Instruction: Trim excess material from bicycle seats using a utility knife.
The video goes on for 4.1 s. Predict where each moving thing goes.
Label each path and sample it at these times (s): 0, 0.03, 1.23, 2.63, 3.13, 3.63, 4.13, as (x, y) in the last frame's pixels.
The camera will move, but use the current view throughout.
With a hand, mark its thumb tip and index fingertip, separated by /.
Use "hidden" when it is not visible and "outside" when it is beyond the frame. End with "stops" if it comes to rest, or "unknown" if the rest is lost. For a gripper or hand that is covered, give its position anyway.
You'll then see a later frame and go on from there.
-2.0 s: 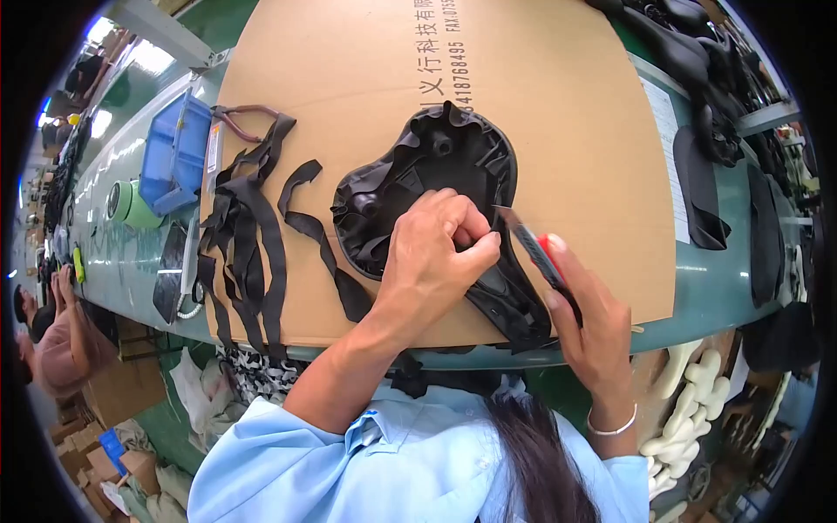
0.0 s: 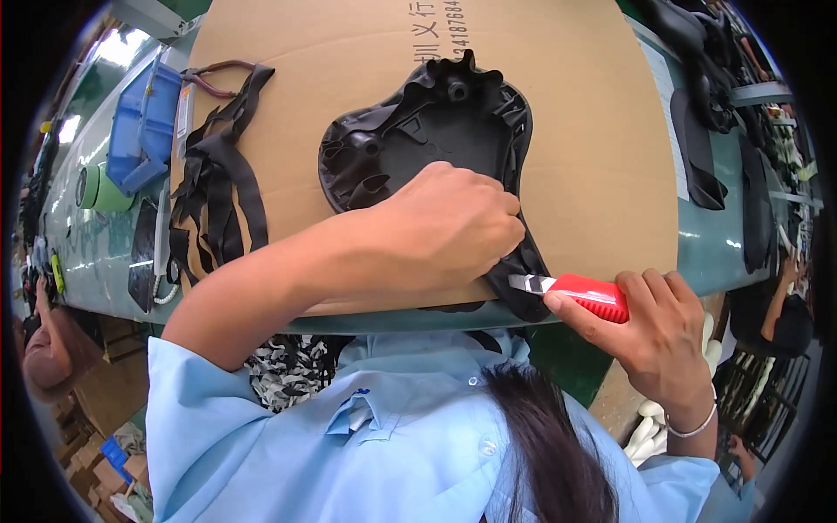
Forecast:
red utility knife: (575, 294) (578, 293) (569, 185) (542, 237) (536, 177) (517, 161) (535, 202)
black bicycle seat: (438, 163) (441, 162) (467, 160) (409, 188) (396, 172) (381, 171) (392, 180)
left hand: (490, 246)/(482, 240) (491, 247)/(482, 240) (447, 60)/(447, 43) (466, 204)/(457, 220) (469, 153)/(450, 161) (440, 145)/(411, 158) (471, 119)/(456, 139)
right hand: (612, 318)/(563, 286) (615, 315)/(567, 285) (546, 205)/(555, 174) (581, 292)/(548, 221) (572, 212)/(551, 154) (554, 198)/(518, 136) (552, 242)/(554, 176)

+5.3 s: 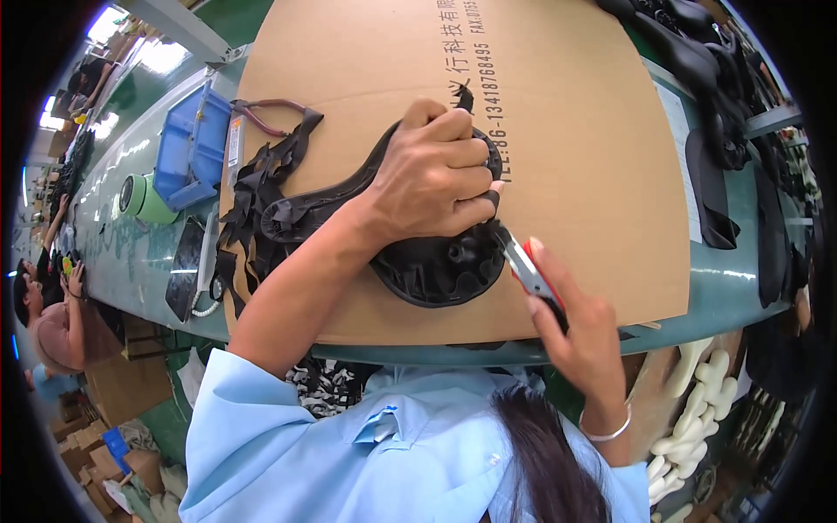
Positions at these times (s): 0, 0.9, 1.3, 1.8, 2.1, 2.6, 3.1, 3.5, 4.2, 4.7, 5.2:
red utility knife: (528, 272) (523, 315) (561, 276) (567, 290) (576, 338) (594, 210) (638, 230) (627, 247) (622, 218) (600, 246) (534, 238)
black bicycle seat: (412, 220) (422, 228) (449, 216) (468, 333) (479, 326) (480, 294) outside outside outside hidden hidden
black bicycle seat: hidden hidden hidden hidden hidden outside outside outside (473, 95) (451, 190) (442, 195)
black trimmed strip: (464, 102) (463, 191) (460, 165) (455, 160) (386, 125) (349, 152) stops
left hand: (489, 188)/(464, 188) (476, 145)/(450, 156) (422, 118)/(431, 156) (433, 54)/(444, 130) (198, 7)/(232, 64) (442, 207)/(430, 172) outside outside (481, 153)/(499, 189) (532, 211)/(504, 219) (490, 216)/(476, 223)
right hand: (535, 304)/(535, 244) (515, 347)/(533, 290) (563, 303)/(575, 247) (582, 317)/(566, 261) (575, 373)/(588, 315) (540, 259)/(600, 193) (624, 235)/(633, 222) (601, 261)/(607, 257) (602, 230)/(608, 217) (584, 268)/(594, 247) (547, 278)/(545, 217)

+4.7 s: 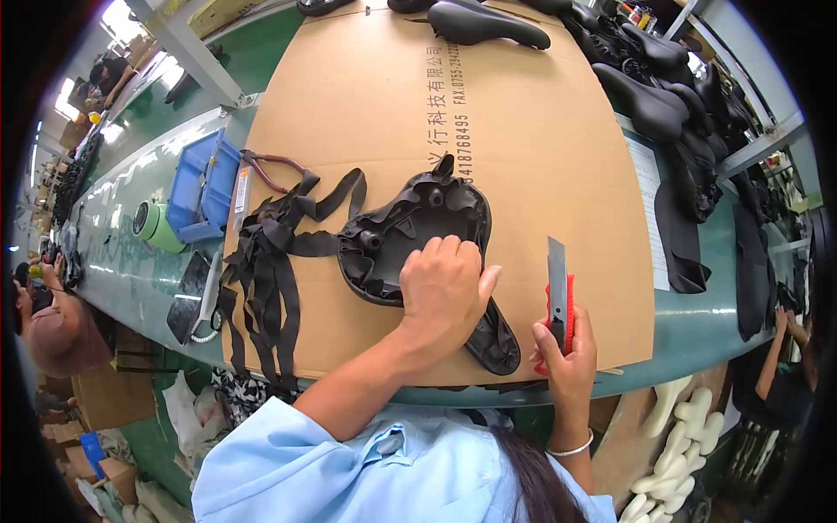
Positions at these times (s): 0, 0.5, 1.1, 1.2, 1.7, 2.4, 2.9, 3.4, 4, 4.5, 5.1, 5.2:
red utility knife: (558, 303) (492, 299) (524, 385) (565, 375) (498, 343) (511, 378) (473, 435) (508, 353) (500, 242) (526, 355) (517, 351) (517, 326)
black bicycle seat: (425, 255) (417, 259) (418, 253) (428, 255) (425, 259) (436, 282) (431, 278) (448, 263) (435, 307) (414, 310) (414, 306) (407, 296)
left hand: (495, 274)/(469, 281) (456, 280)/(443, 285) (434, 331)/(428, 333) (456, 356)/(445, 342) (441, 295)/(437, 290) (482, 302)/(473, 296) (481, 263)/(477, 263) (485, 238)/(473, 234) (406, 270)/(391, 268) (477, 337)/(471, 342) (447, 317)/(449, 325) (463, 318)/(462, 315)
right hand: (542, 323)/(553, 304) (504, 333)/(501, 281) (524, 411)/(544, 370) (546, 401)/(573, 364) (521, 366)/(489, 334) (520, 380)/(524, 338) (500, 444)/(488, 382) (518, 390)/(497, 350) (486, 273)/(496, 247) (544, 379)/(543, 331) (529, 379)/(533, 334) (535, 355)/(531, 309)

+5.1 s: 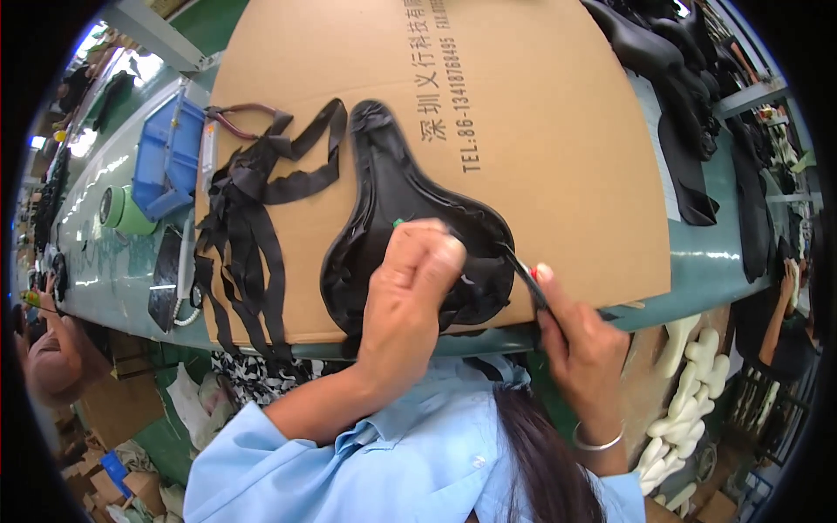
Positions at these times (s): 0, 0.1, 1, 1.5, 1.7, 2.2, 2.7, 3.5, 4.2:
red utility knife: (534, 285) (530, 257) (516, 245) (523, 245) (516, 260) (556, 239) (536, 294) (665, 199) (587, 266)
black bicycle seat: (412, 235) (405, 218) (425, 182) (408, 202) (396, 192) (414, 251) (399, 310) (344, 25) outside
black trimmed strip: hidden hidden (498, 135) (479, 163) (472, 173) (428, 181) (414, 159) (340, 126) (340, 126)
left hand: (452, 248)/(455, 259) (473, 245)/(471, 243) (519, 102)/(498, 130) (441, 180)/(446, 160) (453, 163)/(453, 153) (355, 134)/(371, 158) (350, 49)/(352, 94) (292, 23)/(312, 34) outside
right hand: (549, 317)/(551, 263) (553, 289)/(545, 235) (509, 272)/(525, 215) (532, 270)/(524, 211) (518, 288)/(513, 238) (565, 267)/(556, 215) (549, 327)/(541, 262) (634, 192)/(656, 171) (557, 270)/(575, 251)

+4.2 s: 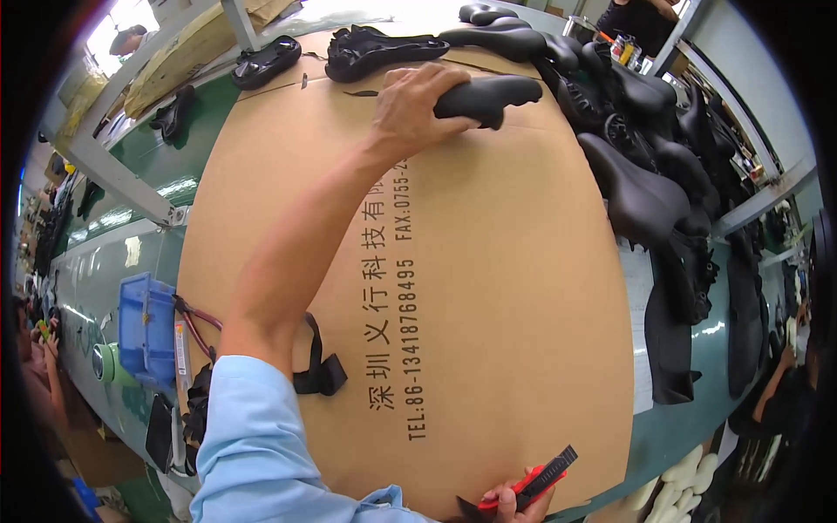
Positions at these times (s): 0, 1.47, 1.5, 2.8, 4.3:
red utility knife: (534, 482) (450, 487) (448, 488) outside outside
black bicycle seat: (477, 99) (348, 464) (349, 464) (360, 491) (370, 502)
left hand: (458, 119)/(458, 75) (426, 475)/(409, 481) (423, 475)/(408, 480) (372, 512)/(368, 502) (439, 493)/(431, 482)
right hand: (502, 489)/(526, 465) (433, 512)/(468, 479) (432, 514)/(467, 479) outside outside/(457, 512)

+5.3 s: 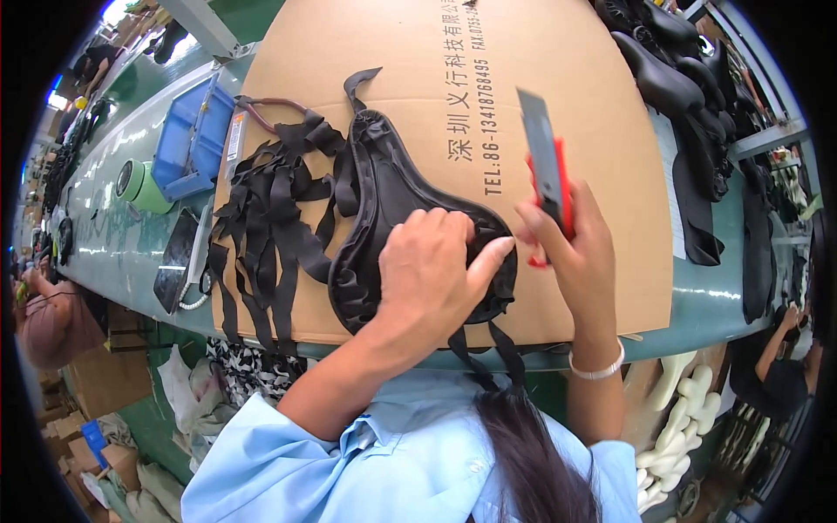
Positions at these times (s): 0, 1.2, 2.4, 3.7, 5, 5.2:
red utility knife: (547, 177) (546, 324) (538, 297) (549, 293) (589, 339) (622, 240)
black bicycle seat: (412, 235) (430, 233) (448, 248) (451, 201) (479, 312) (451, 239)
black trimmed strip: hidden (473, 223) (495, 227) (442, 98) (459, 223) (326, 275)
left hand: (491, 242)/(462, 246) (478, 226)/(477, 243) (506, 165)/(504, 156) (408, 75)/(452, 109) (484, 208)/(460, 187) (429, 161)/(427, 166)
right hand: (531, 210)/(541, 189) (539, 348)/(567, 296) (536, 323)/(549, 268) (552, 324)/(569, 271) (563, 355)/(591, 326) (605, 255)/(611, 236)

